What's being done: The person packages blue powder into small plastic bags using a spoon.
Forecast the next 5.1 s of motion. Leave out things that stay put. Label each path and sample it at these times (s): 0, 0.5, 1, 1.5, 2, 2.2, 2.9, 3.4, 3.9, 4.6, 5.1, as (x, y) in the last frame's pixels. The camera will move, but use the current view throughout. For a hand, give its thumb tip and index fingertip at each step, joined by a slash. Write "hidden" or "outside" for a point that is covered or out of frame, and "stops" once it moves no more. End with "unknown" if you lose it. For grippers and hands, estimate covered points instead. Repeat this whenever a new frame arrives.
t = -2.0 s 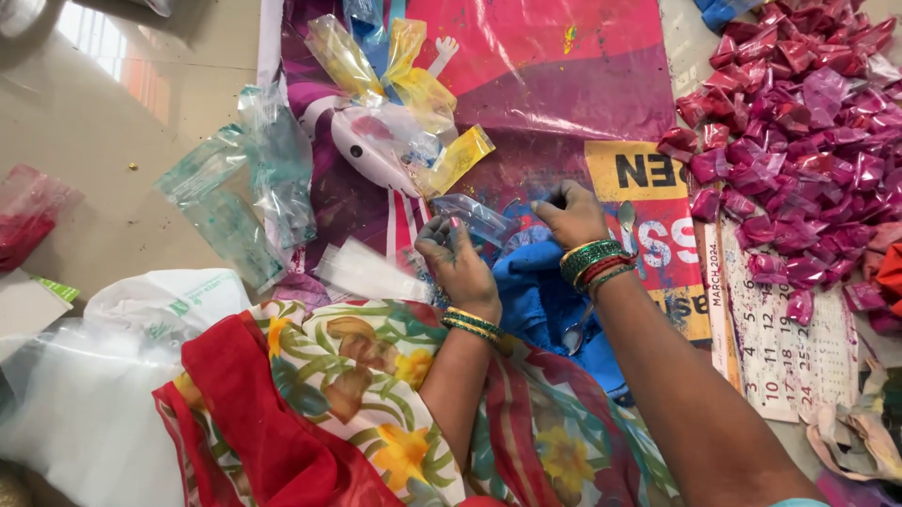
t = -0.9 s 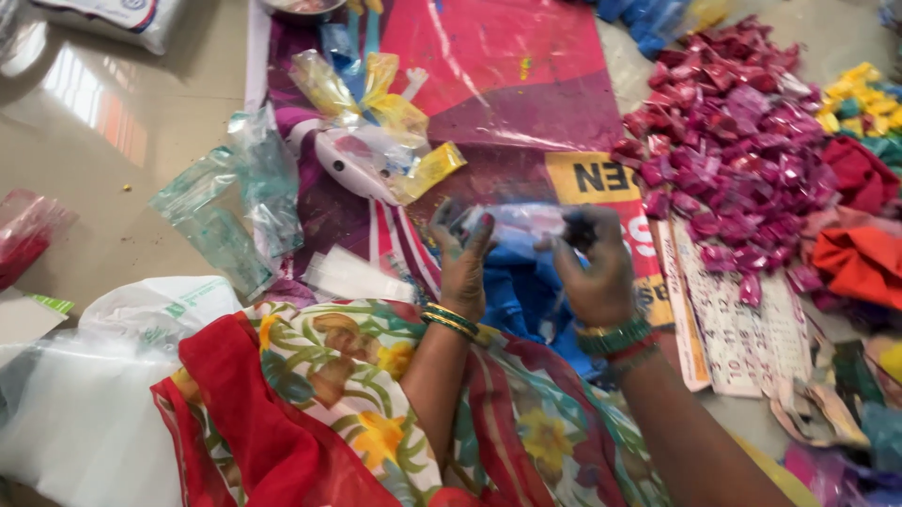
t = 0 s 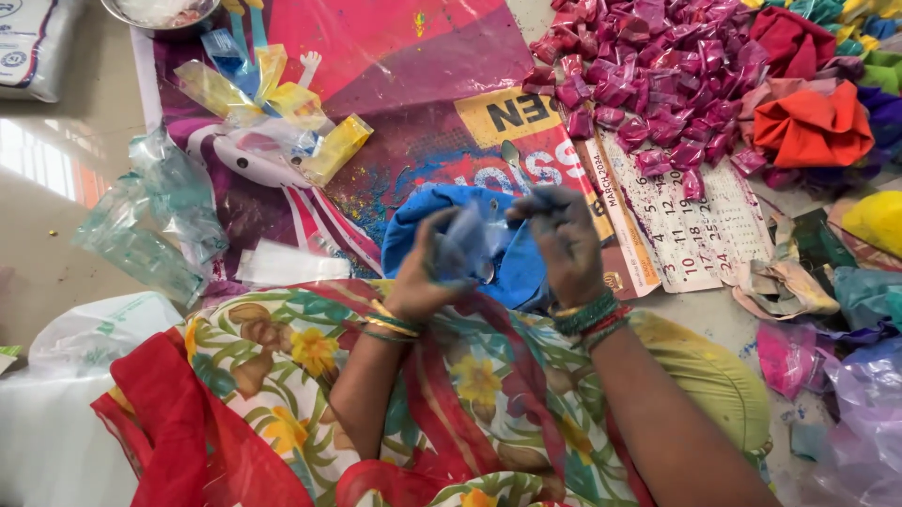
small clear plastic bag: (467, 242) (404, 242) (400, 260) (391, 231) (384, 256) (391, 268) (407, 230) (420, 235) (415, 232) (428, 236) (424, 242)
metal spoon: (498, 269) (498, 269) (502, 236) (493, 223) (492, 233) (491, 237) (490, 250) (498, 249) (492, 252) (512, 213) (453, 245)
left hand: (471, 287)/(458, 213) (433, 284)/(399, 232) (415, 292)/(398, 262) (433, 273)/(426, 239) (386, 301)/(389, 260) (387, 316)/(393, 273) (429, 268)/(417, 239) (435, 274)/(421, 230) (432, 274)/(414, 224) (429, 282)/(424, 222) (429, 280)/(421, 217)
right hand: (529, 224)/(533, 196) (489, 216)/(511, 205) (516, 218)/(528, 218) (510, 207)/(523, 206) (548, 217)/(561, 215) (537, 224)/(553, 217) (508, 240)/(511, 241) (515, 241)/(525, 244) (521, 241)/(534, 240) (562, 198)/(577, 198) (461, 255)/(469, 254)

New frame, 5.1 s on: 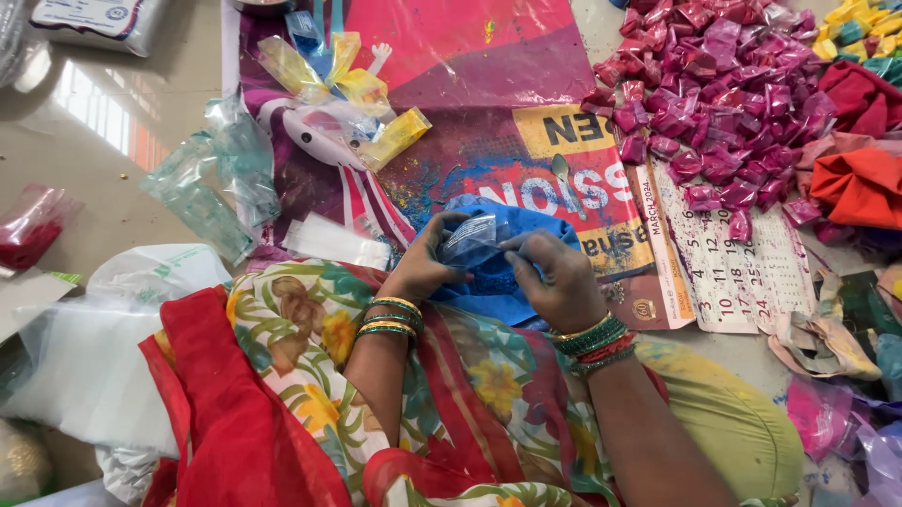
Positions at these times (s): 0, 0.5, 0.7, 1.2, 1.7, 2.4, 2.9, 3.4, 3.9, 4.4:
small clear plastic bag: (472, 241) (460, 225) (460, 225) (466, 215) (478, 230) (479, 229) (469, 225) (468, 225) (459, 213) (475, 218)
metal spoon: (505, 246) (553, 253) (537, 268) (526, 267) (553, 242) (540, 257) (531, 266) (517, 264) (519, 254) (561, 217)
left hand: (468, 280)/(470, 216) (464, 259)/(457, 217) (465, 258)/(458, 218) (470, 256)/(461, 221) (481, 262)/(473, 220) (481, 264)/(476, 219) (476, 253)/(464, 214) (475, 241)/(465, 209) (456, 223)/(459, 211) (458, 235)/(464, 232)
right hand: (512, 257)/(520, 257) (578, 242)/(591, 249) (559, 249)/(566, 255) (555, 253)/(564, 252) (601, 229)/(612, 230) (531, 232)/(538, 231) (550, 248)/(559, 253) (537, 252)/(546, 256) (548, 242)/(561, 243) (624, 206)/(634, 210)

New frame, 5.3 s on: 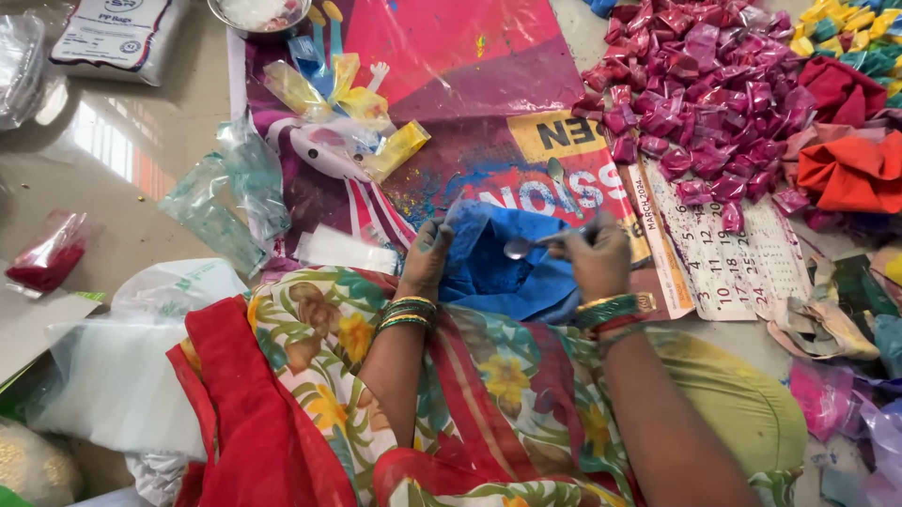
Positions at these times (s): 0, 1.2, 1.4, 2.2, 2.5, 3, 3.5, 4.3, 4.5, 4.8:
small clear plastic bag: hidden hidden (479, 235) (461, 249) (477, 253) (514, 243) (509, 243) (509, 256) stops
metal spoon: (541, 244) (548, 245) (564, 223) (545, 247) (513, 263) stops
right hand: (568, 227)/(581, 235) (592, 231)/(605, 233) (615, 213)/(628, 220) (574, 238)/(580, 241) (510, 269)/(520, 211) (529, 242)/(535, 240) (530, 256)/(531, 246) (520, 269)/(517, 241) (527, 260)/(528, 254) (518, 271)/(517, 256)

